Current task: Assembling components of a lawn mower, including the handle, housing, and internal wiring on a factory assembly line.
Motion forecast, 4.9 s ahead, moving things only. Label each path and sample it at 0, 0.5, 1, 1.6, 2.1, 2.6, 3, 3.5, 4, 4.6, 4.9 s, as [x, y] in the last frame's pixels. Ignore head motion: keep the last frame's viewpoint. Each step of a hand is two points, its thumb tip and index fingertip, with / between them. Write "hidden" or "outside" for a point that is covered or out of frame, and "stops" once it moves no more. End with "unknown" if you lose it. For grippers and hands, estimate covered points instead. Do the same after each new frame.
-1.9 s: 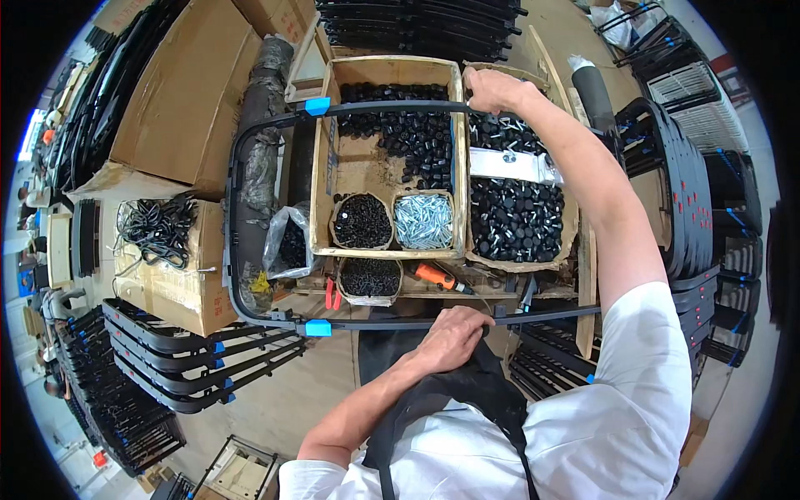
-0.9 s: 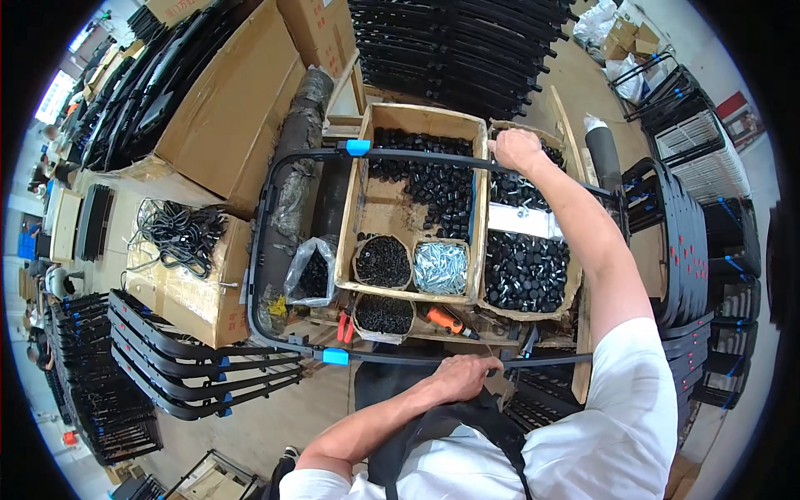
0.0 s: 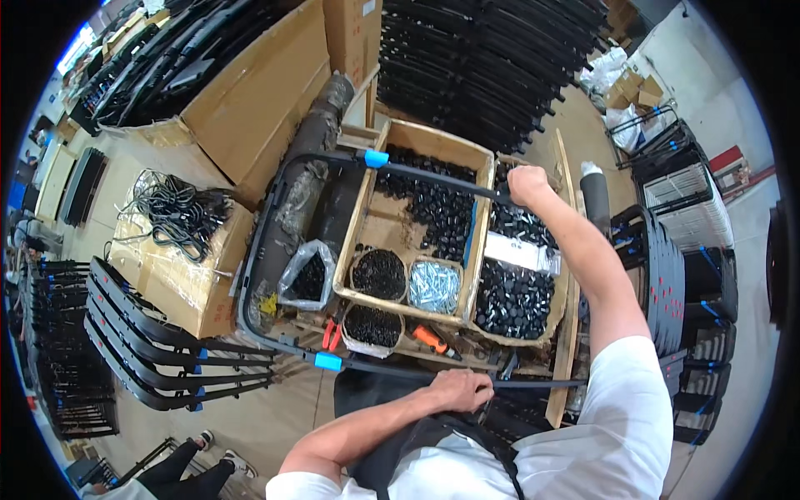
black U-shaped mower handle with blue clips: [329, 361] [330, 358] [337, 358] [341, 360] [340, 360] [343, 348] [341, 342] [362, 333] [371, 335] [339, 335] [353, 335]
black power cord: hidden hidden hidden hidden hidden hidden hidden [151, 216] [65, 223] [340, 352] [363, 344]
left hand: [487, 389]/[488, 386] [480, 393]/[487, 384] [482, 389]/[488, 371] [484, 398]/[480, 369] [484, 400]/[481, 367] [474, 385]/[487, 366] [170, 224]/[173, 225] [146, 195]/[153, 205] [54, 226]/[64, 203] [340, 382]/[342, 366] [359, 371]/[351, 358]
right hand: [516, 188]/[517, 185] [514, 182]/[515, 182] [523, 191]/[522, 187] [523, 189]/[525, 188] [509, 191]/[510, 184] [504, 206]/[510, 192] [481, 387]/[488, 370] [487, 373]/[496, 357] [506, 377]/[510, 371] [503, 381]/[504, 379] [502, 375]/[504, 373]

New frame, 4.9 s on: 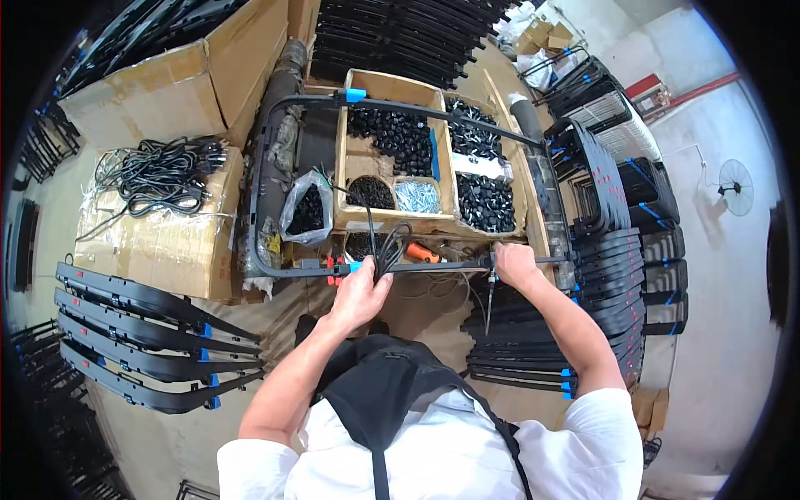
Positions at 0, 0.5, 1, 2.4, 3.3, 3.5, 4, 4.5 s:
black power cord: [384, 250] [378, 255] [400, 315] [371, 339] [337, 324] [339, 324] [334, 322] [326, 324]
left hand: [388, 277]/[374, 271] [394, 282]/[380, 280] [388, 332]/[381, 323] [319, 336]/[333, 329] [305, 291]/[309, 298] [308, 292]/[310, 300] [303, 289]/[308, 294] [293, 292]/[304, 296]
right hand: [498, 258]/[499, 257] [477, 259]/[490, 255] [383, 234]/[371, 245] [401, 341]/[393, 342] [362, 337]/[356, 340] [363, 337]/[357, 339] [359, 336]/[354, 341] [351, 338]/[346, 344]

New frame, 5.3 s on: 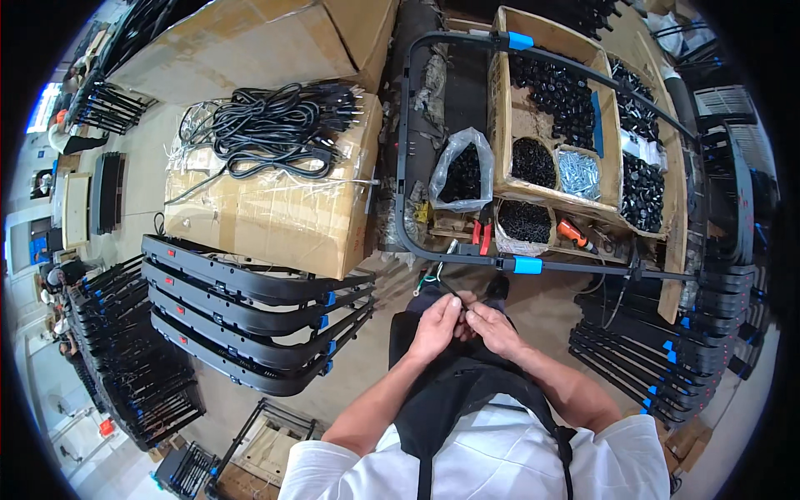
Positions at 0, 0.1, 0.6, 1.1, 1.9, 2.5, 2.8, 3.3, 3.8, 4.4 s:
black power cord: [452, 292] [454, 286] [455, 272] [448, 231] [435, 234] [444, 230] [448, 226] [469, 288] [459, 298] [448, 296]
small black cord grommet: hidden hidden hidden hidden hidden hidden [468, 168] [430, 272] [483, 296] [446, 260]
left hand: [457, 304]/[467, 305] [458, 296]/[465, 299] [452, 285]/[463, 290] [443, 273]/[451, 267] [440, 269]/[445, 270] [447, 264]/[453, 264] [449, 260]/[455, 260] [452, 257]/[458, 260] [445, 257]/[446, 262] [441, 256]/[439, 263]
right hand: [469, 313]/[459, 321] [471, 322]/[472, 322] [450, 230]/[458, 241] [461, 145]/[456, 154] [423, 187]/[424, 190] [469, 187]/[471, 185] [472, 171]/[471, 167] [441, 276]/[438, 265] [490, 292]/[485, 284] [452, 253]/[444, 258]

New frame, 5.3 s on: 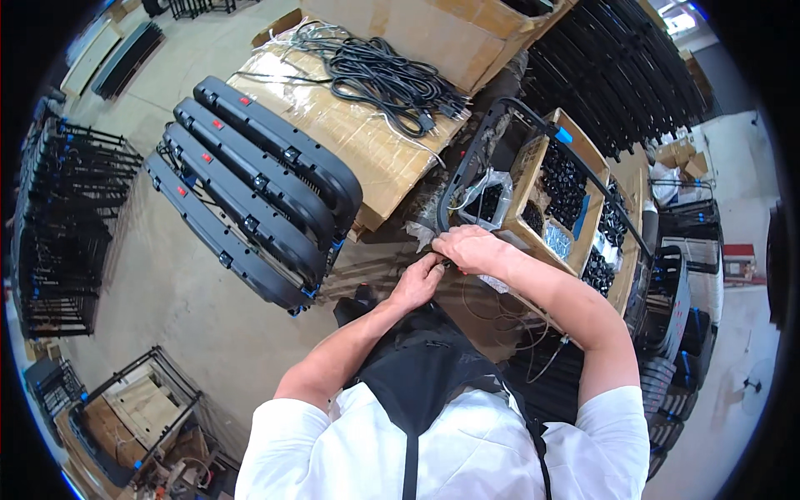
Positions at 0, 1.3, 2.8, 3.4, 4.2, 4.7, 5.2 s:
black power cord: [445, 262] [442, 263] [452, 264] [449, 260] [479, 221] [479, 216] [433, 262]
small black cord grommet: [444, 259] [443, 260] [443, 277] [441, 271] [458, 252] [453, 250] hidden
red-handled pliers: hidden hidden [453, 303] [458, 302] [456, 288] [441, 282] [443, 286]
left hand: [441, 268]/[442, 262] [441, 266]/[441, 267] [441, 276]/[445, 284] [434, 271]/[437, 274] [470, 230]/[450, 224] stops
right hand: [451, 259]/[446, 250] [455, 266]/[453, 263] [442, 325]/[460, 299] [446, 329]/[464, 289] [440, 309]/[460, 272] [423, 300]/[457, 270] [430, 311]/[451, 287]

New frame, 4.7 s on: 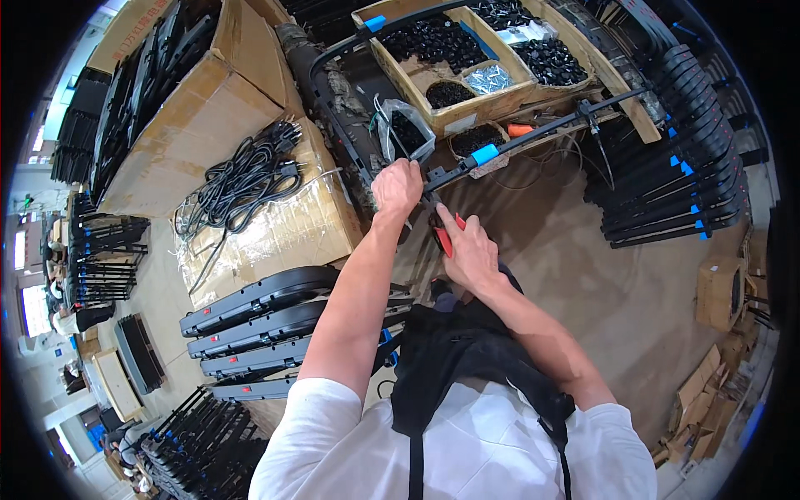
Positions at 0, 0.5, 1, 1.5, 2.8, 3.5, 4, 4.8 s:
black power cord: [406, 156] [423, 224] [433, 203] [433, 164] [433, 164] hidden hidden hidden
red-handled pliers: [445, 229] [457, 223] [487, 215] [458, 178] stops
black vented plastic housing cover: hidden hidden hidden hidden [388, 31] [384, 122] [363, 114] [358, 114]
left hand: [416, 161]/[409, 173] [415, 163]/[407, 175] [411, 165]/[404, 179] [223, 97]/[203, 93] [224, 19]/outside [385, 167]/[358, 167] [422, 138]/[416, 130] [479, 162]/[480, 160]
right hand: [456, 250]/[447, 205] [473, 248]/[467, 212] [485, 237]/[481, 228] [445, 215]/[447, 210] outside/[454, 1] [386, 106]/[385, 113] [501, 64]/[495, 75] [509, 138]/[505, 145]

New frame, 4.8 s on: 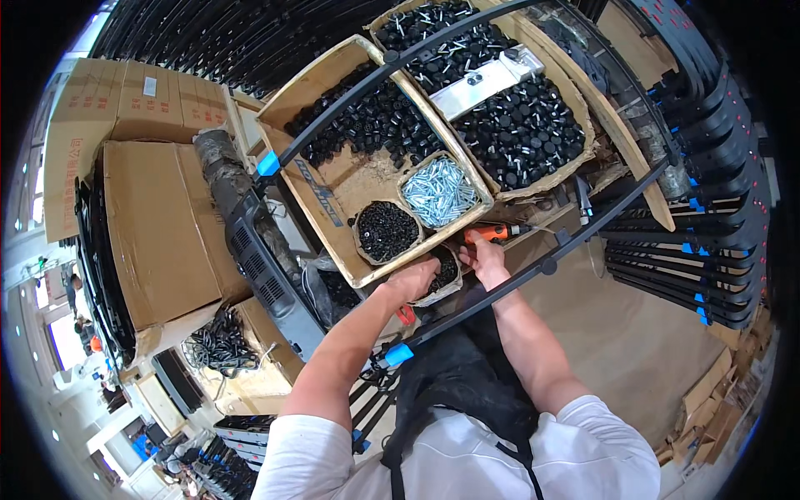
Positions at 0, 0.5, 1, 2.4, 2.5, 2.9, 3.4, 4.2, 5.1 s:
orange pneumatic screwdriver: [489, 232] [514, 231] [528, 325] [352, 336] [325, 334] [256, 324] [241, 313] [244, 326] [240, 323]
handful of small black screws: hidden [432, 272] [408, 285] [347, 324] [336, 321] [297, 320] [314, 318] [320, 313] hidden
left hand: [429, 278]/[432, 271] [431, 269]/[436, 268] [409, 267]/[418, 273] [328, 309]/[339, 308] [312, 305]/[324, 303] [278, 309]/[282, 301] [298, 307]/[306, 303] [306, 302]/[316, 299] [316, 338]/[315, 331]
right hand: [470, 231]/[466, 237] [503, 225]/[497, 224] [509, 330]/[517, 300] [350, 347]/[327, 314] [328, 345]/[302, 314] [262, 338]/[238, 311] [248, 328]/[231, 304] [253, 336]/[233, 321] [249, 336]/[233, 321]

